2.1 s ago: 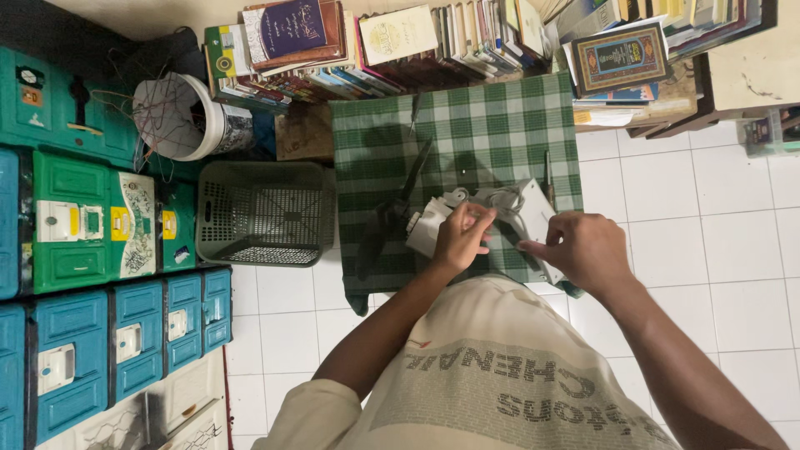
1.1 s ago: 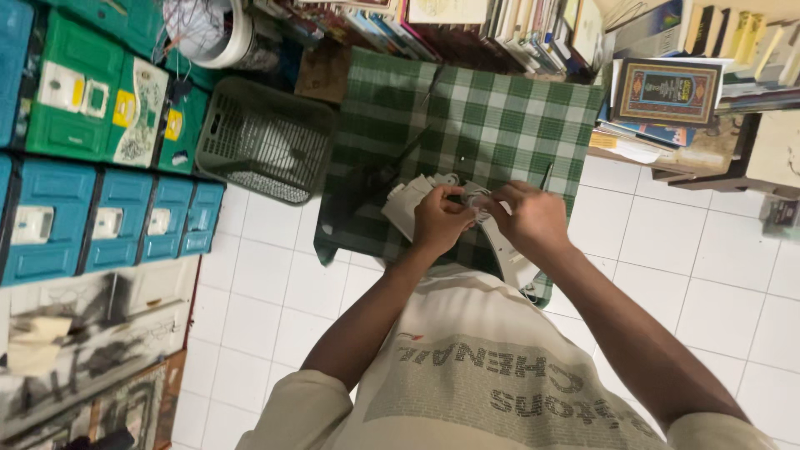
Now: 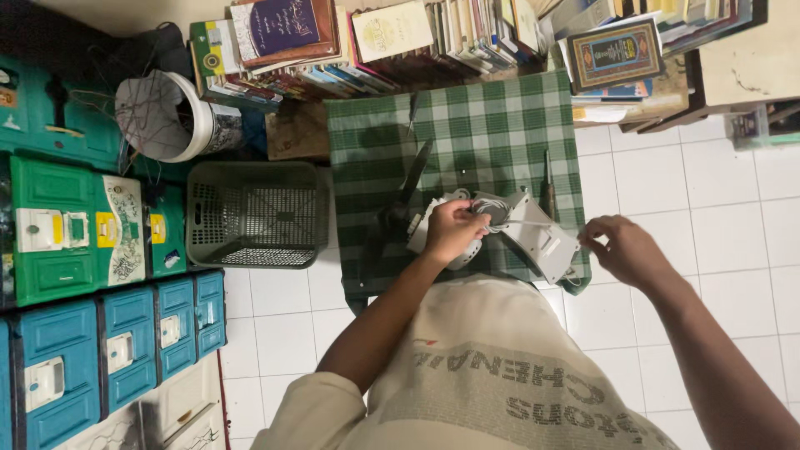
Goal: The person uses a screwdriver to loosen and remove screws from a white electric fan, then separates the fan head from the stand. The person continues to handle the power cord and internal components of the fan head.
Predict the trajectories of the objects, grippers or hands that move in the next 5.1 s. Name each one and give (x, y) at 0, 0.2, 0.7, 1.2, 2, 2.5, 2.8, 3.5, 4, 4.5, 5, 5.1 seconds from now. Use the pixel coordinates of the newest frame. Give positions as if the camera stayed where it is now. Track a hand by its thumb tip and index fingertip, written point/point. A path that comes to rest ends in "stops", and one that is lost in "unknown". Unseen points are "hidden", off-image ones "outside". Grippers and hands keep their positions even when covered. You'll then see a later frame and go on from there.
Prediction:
white power cord: (492, 214) (502, 214) (501, 208) (497, 212) (486, 211) (500, 222) (501, 221) (506, 226) (501, 229) (498, 227) (491, 232) (491, 229)
left hand: (487, 217)/(480, 206) (498, 223)/(492, 208) (490, 220)/(488, 204) (492, 222)/(483, 206) (490, 223)/(472, 191) (499, 219)/(483, 232) (491, 220)/(480, 230) (497, 228)/(492, 220) (492, 228)/(495, 216) (489, 232)/(490, 217) (480, 221)/(466, 209) (471, 215)/(475, 217)
right hand: (583, 242)/(581, 237) (567, 220)/(571, 212) (511, 214)/(520, 208) (514, 201)/(508, 179) (504, 229)/(498, 220) (506, 242)/(523, 240) (508, 269)/(509, 270) (545, 222)/(557, 222) (524, 222)/(536, 228) (515, 226)/(524, 225) (509, 238)/(511, 234) (507, 231)/(508, 229)

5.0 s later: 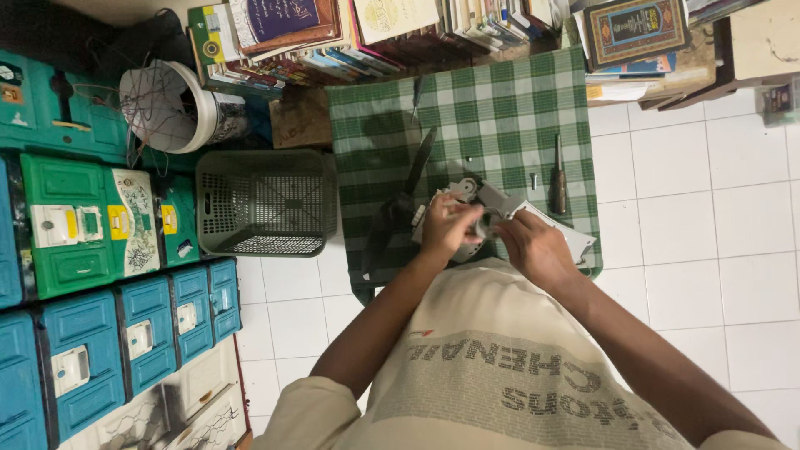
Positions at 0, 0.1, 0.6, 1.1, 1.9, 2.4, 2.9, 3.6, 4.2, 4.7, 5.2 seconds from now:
white power cord: (484, 224) (484, 221) (474, 225) (474, 220) (468, 226) (472, 228) (465, 217) (469, 216) (476, 223) (488, 218) (491, 221)
left hand: (474, 213)/(460, 201) (465, 207)/(470, 209) (473, 210)/(456, 215) (468, 225)/(451, 220) (451, 229)/(452, 210) (463, 231)/(463, 236) (456, 214)/(437, 215) (460, 252)/(458, 233) (471, 218)/(475, 215) (477, 212)/(484, 218) (487, 221)/(489, 219)
right hand: (500, 230)/(502, 226) (498, 224)/(499, 221) (528, 253)/(531, 245) (581, 232)/(596, 232) (504, 224)/(505, 214) (475, 240)/(479, 219) (500, 230)/(480, 208) (492, 228)/(488, 203) (504, 250)/(502, 253) (540, 236)/(554, 225) (541, 246)/(541, 239)

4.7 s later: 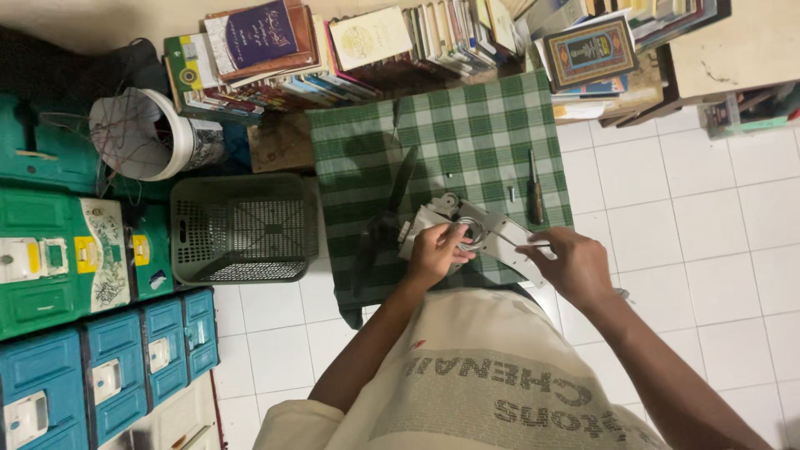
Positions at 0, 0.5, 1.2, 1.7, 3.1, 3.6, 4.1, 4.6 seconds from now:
white power cord: (470, 234) (473, 237) (473, 243) (454, 238) (468, 246) (486, 240) (491, 234) (490, 248)
left hand: (460, 229)/(466, 234) (470, 238)/(471, 235) (479, 252)/(485, 236) (443, 236)/(438, 231) (470, 254)/(462, 242) (473, 255)/(447, 266) (483, 247)/(460, 251) (487, 239)/(475, 250)
right hand: (521, 250)/(533, 238) (522, 260)/(522, 253) (478, 231)/(483, 223) (564, 257)/(569, 261) (486, 247)/(486, 246) (505, 242)/(506, 233) (499, 245)/(524, 225) (513, 284)/(519, 298)

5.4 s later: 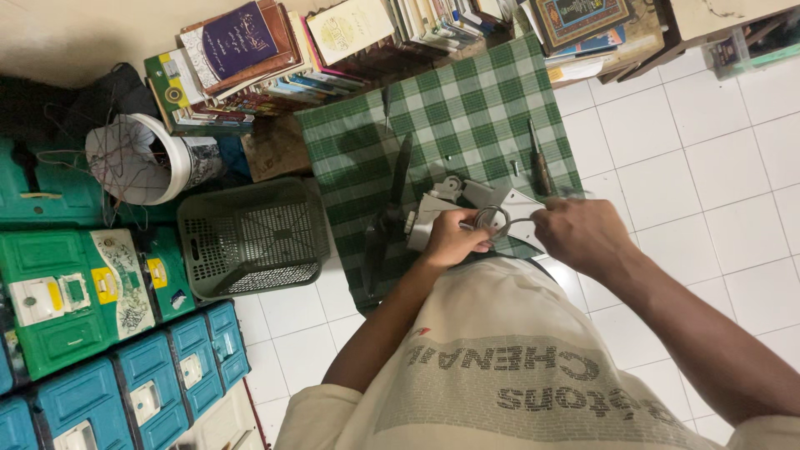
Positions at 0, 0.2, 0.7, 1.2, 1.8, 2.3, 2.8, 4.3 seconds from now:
white power cord: (494, 222) (496, 224) (482, 213) (450, 219) (444, 228) (456, 227) (443, 237) (469, 237)
left hand: (492, 230)/(491, 220) (491, 225)/(495, 218) (480, 220)/(461, 223) (436, 226)/(429, 237) (437, 233)/(420, 244) (452, 237)/(446, 236) (434, 245)/(406, 262) (458, 235)/(465, 242)
right hand: (539, 227)/(547, 230) (525, 234)/(523, 232) (504, 220)/(514, 209) (541, 192)/(521, 172) (489, 186)/(477, 184) (475, 236)/(468, 234) (531, 195)/(522, 190) (489, 245)/(480, 232)

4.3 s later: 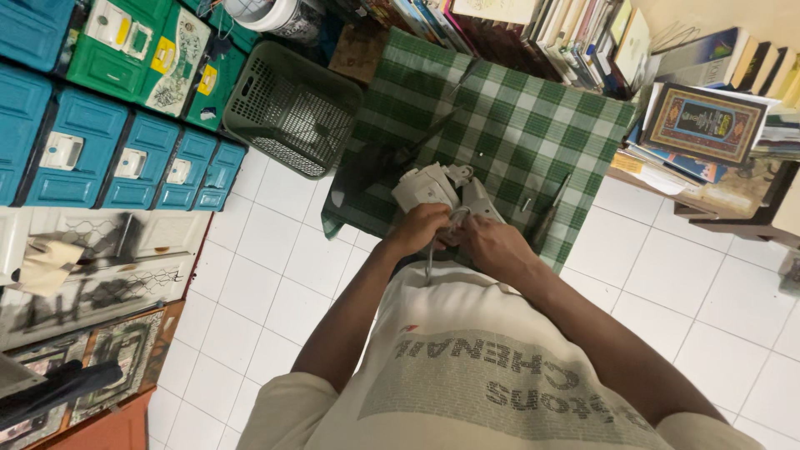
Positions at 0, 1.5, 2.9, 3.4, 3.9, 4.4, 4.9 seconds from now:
white power cord: (454, 225) (467, 216) (482, 210) (492, 218) (488, 214) (497, 223) (496, 214)
left hand: (448, 217)/(448, 227) (461, 244)/(450, 218) (485, 223)/(464, 214) (480, 227)/(481, 214) (476, 214)/(477, 214) (483, 228)/(483, 233) (478, 216)/(491, 212)
right hand: (462, 244)/(465, 229) (475, 216)/(464, 223) (530, 269)/(533, 261) (528, 255)/(530, 248) (500, 230)/(509, 226) (497, 242)/(500, 230) (539, 257)/(541, 258)

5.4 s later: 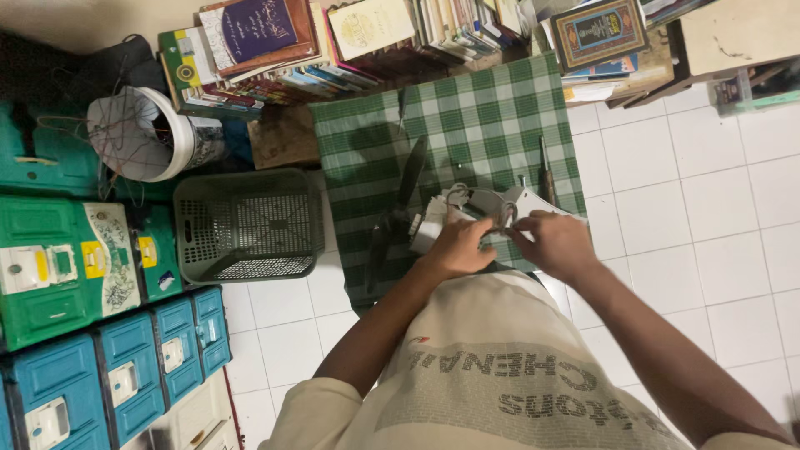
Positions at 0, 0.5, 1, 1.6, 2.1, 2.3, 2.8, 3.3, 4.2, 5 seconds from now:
left hand: (491, 250)/(493, 229) (501, 233)/(485, 224) (496, 236)/(487, 213) (484, 235)/(471, 234) (512, 232)/(499, 216) (508, 215)/(505, 208) (495, 215)/(497, 212) (494, 223)/(499, 223) (503, 223)/(496, 232) (509, 230)/(498, 219)
right hand: (510, 235)/(515, 229) (531, 245)/(531, 236) (535, 226)/(531, 217) (537, 222)/(537, 216) (522, 224)/(524, 211) (510, 235)/(504, 228) (523, 256)/(537, 261) (537, 223)/(548, 216) (551, 247)/(545, 235) (551, 232)/(547, 233)

